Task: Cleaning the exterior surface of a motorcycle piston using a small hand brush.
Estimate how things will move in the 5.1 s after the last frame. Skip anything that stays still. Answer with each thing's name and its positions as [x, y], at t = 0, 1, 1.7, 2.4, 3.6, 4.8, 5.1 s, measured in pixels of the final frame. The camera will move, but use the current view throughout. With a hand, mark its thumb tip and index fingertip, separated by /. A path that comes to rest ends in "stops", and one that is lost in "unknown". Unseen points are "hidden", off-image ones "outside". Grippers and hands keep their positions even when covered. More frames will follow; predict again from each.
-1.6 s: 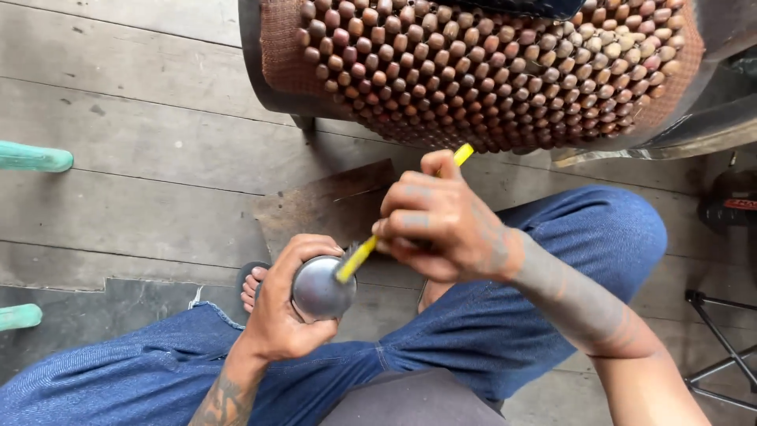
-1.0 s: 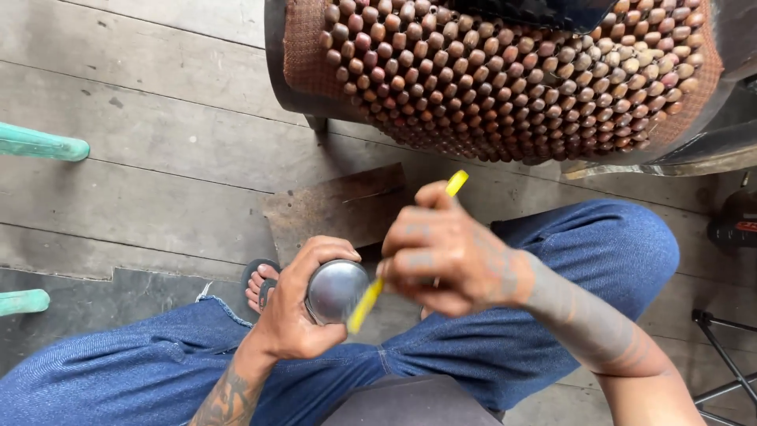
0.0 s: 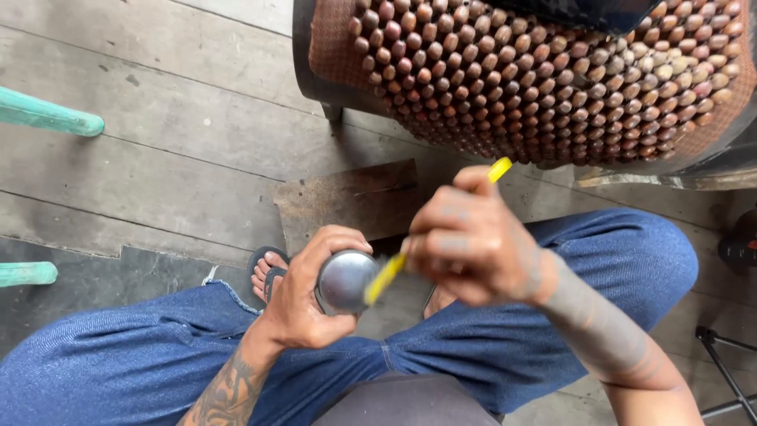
small yellow hand brush: [400, 260] [404, 249] [403, 249] [392, 285] [411, 238] [401, 260] [415, 233]
right hand: [423, 265]/[409, 259] [412, 250]/[412, 247] [415, 254]/[414, 247] [409, 286]/[400, 282] [419, 242]/[418, 237] [418, 254]/[416, 253] [426, 238]/[421, 232]

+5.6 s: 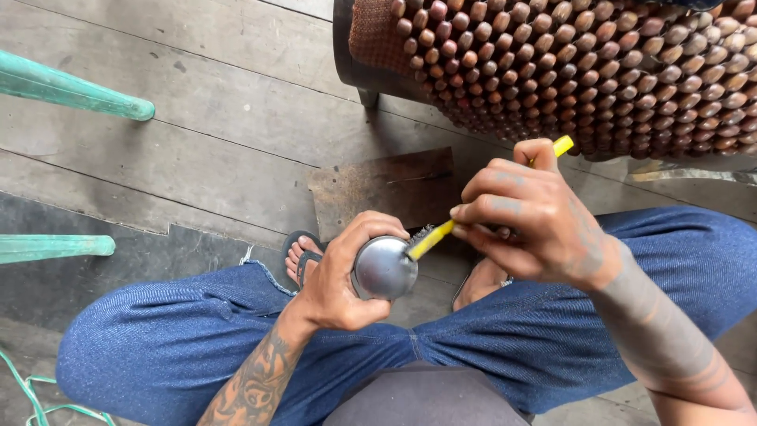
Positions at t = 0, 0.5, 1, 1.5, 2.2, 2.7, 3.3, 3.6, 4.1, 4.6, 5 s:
small yellow hand brush: [448, 226] [446, 230] [446, 231] [445, 238] [449, 232] [447, 230] [433, 262] [430, 273] [429, 265] [426, 267] [446, 232]
right hand: [460, 232]/[457, 225] [457, 234]/[456, 230] [457, 234]/[455, 234] [459, 242]/[455, 237] [456, 233]/[456, 233] [455, 233]/[456, 231] [453, 263]/[446, 260] [447, 271]/[440, 268] [444, 262]/[442, 262] [443, 269]/[437, 264] [458, 235]/[454, 232]

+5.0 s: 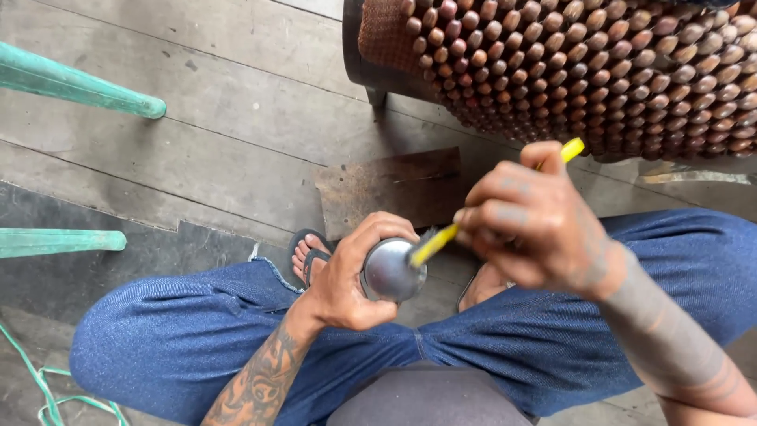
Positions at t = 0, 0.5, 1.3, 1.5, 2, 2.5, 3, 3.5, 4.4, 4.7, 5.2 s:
small yellow hand brush: [452, 232] [454, 234] [436, 258] [452, 233] [448, 232] [454, 236] [454, 228] [460, 224] [439, 271] [451, 242] [452, 239]
right hand: [463, 234]/[459, 232] [469, 241]/[464, 234] [447, 265]/[444, 257] [464, 239]/[459, 232] [462, 238]/[456, 230] [470, 241]/[462, 236] [471, 236]/[463, 228] [474, 229]/[468, 221] [458, 269]/[450, 270] [466, 248]/[458, 239] [464, 243]/[460, 238]

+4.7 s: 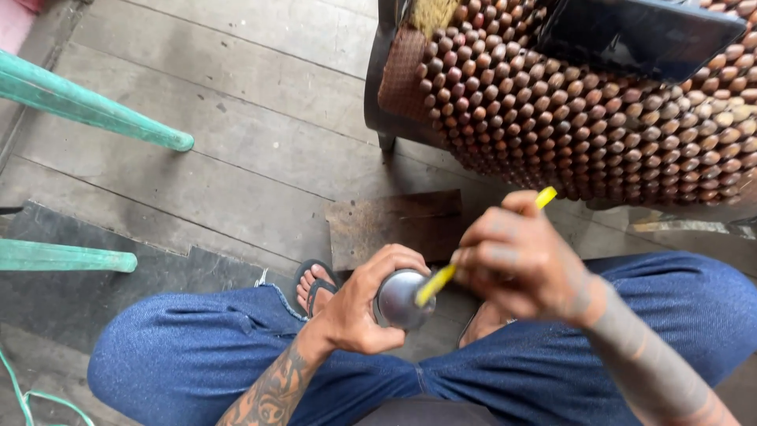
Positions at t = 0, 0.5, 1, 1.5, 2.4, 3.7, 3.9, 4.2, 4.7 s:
metal motorcycle piston: [403, 298] [402, 293] [404, 297] [399, 294] [393, 304] [459, 258] [463, 276] [479, 269] [447, 235]
small yellow hand brush: [450, 271] [450, 268] [451, 271] [449, 272] [526, 201] [446, 172] [441, 186] [497, 203] [476, 179]
left hand: [401, 330]/[424, 275] [399, 322]/[421, 270] [401, 328]/[424, 274] [398, 323]/[418, 271] [412, 335]/[401, 272] [510, 311]/[461, 232] [519, 334]/[467, 248] [529, 337]/[502, 239] [487, 363]/[509, 345]
right hand: [463, 276]/[456, 268] [461, 273]/[458, 267] [464, 278]/[457, 270] [464, 278]/[467, 277] [531, 209]/[533, 191] [473, 179]/[440, 198] [474, 197]/[438, 215] [510, 208]/[465, 221] [480, 189]/[449, 198]

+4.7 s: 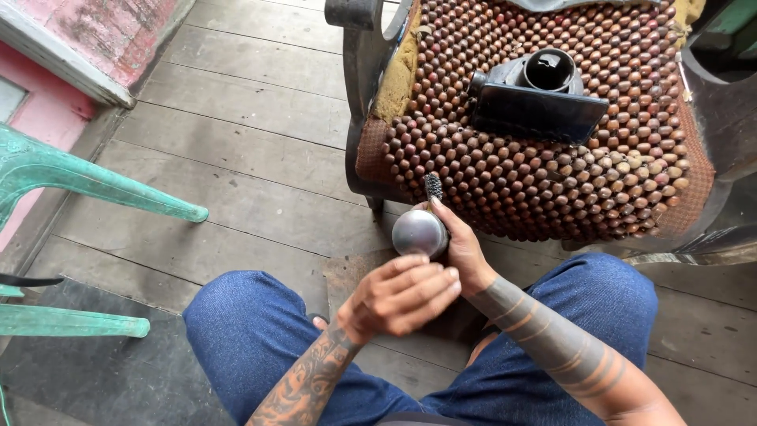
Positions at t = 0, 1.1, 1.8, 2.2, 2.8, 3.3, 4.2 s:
metal motorcycle piston: [419, 234] [387, 260] [392, 290] [389, 291] [390, 284] [400, 280] [396, 285]
small yellow hand brush: [434, 193] [429, 210] [414, 253] [405, 292] [410, 253] [408, 250] [406, 280]
left hand: [444, 294]/[460, 287] [409, 270]/[391, 222] [398, 306]/[398, 257] [395, 310]/[401, 264] [397, 280]/[383, 257] [403, 284]/[384, 261] [405, 283]/[383, 267]
right hand: [437, 199]/[418, 208] [437, 190]/[427, 216] [397, 223]/[431, 241] [382, 258]/[422, 270] [402, 219]/[434, 242] [402, 213]/[437, 238] [396, 239]/[431, 260]

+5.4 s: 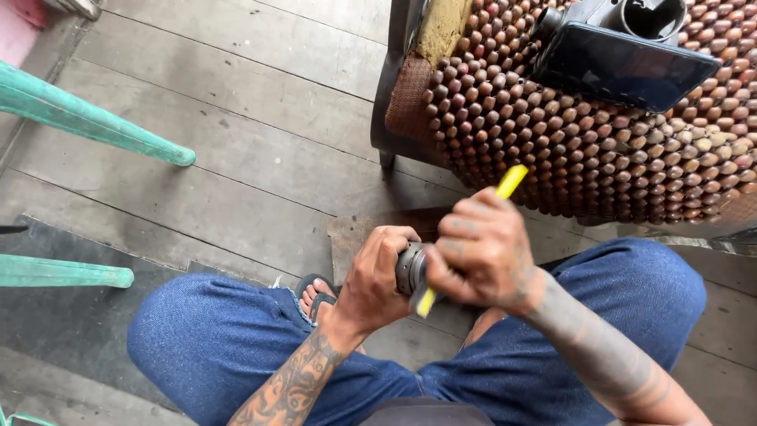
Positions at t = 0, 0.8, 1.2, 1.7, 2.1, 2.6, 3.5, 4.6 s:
metal motorcycle piston: [412, 270] [415, 272] [426, 273] [428, 272] [415, 273] [413, 275] [427, 275] [422, 274]
small yellow hand brush: [431, 296] [436, 288] [443, 256] [445, 249] [435, 296] [431, 295] [445, 255] [437, 283]
right hand: [423, 247]/[458, 267] [421, 240]/[461, 262] [445, 208]/[480, 236] [447, 203]/[484, 229] [423, 250]/[461, 267] [424, 247]/[462, 267] [444, 205]/[482, 233] [432, 232]/[469, 255]

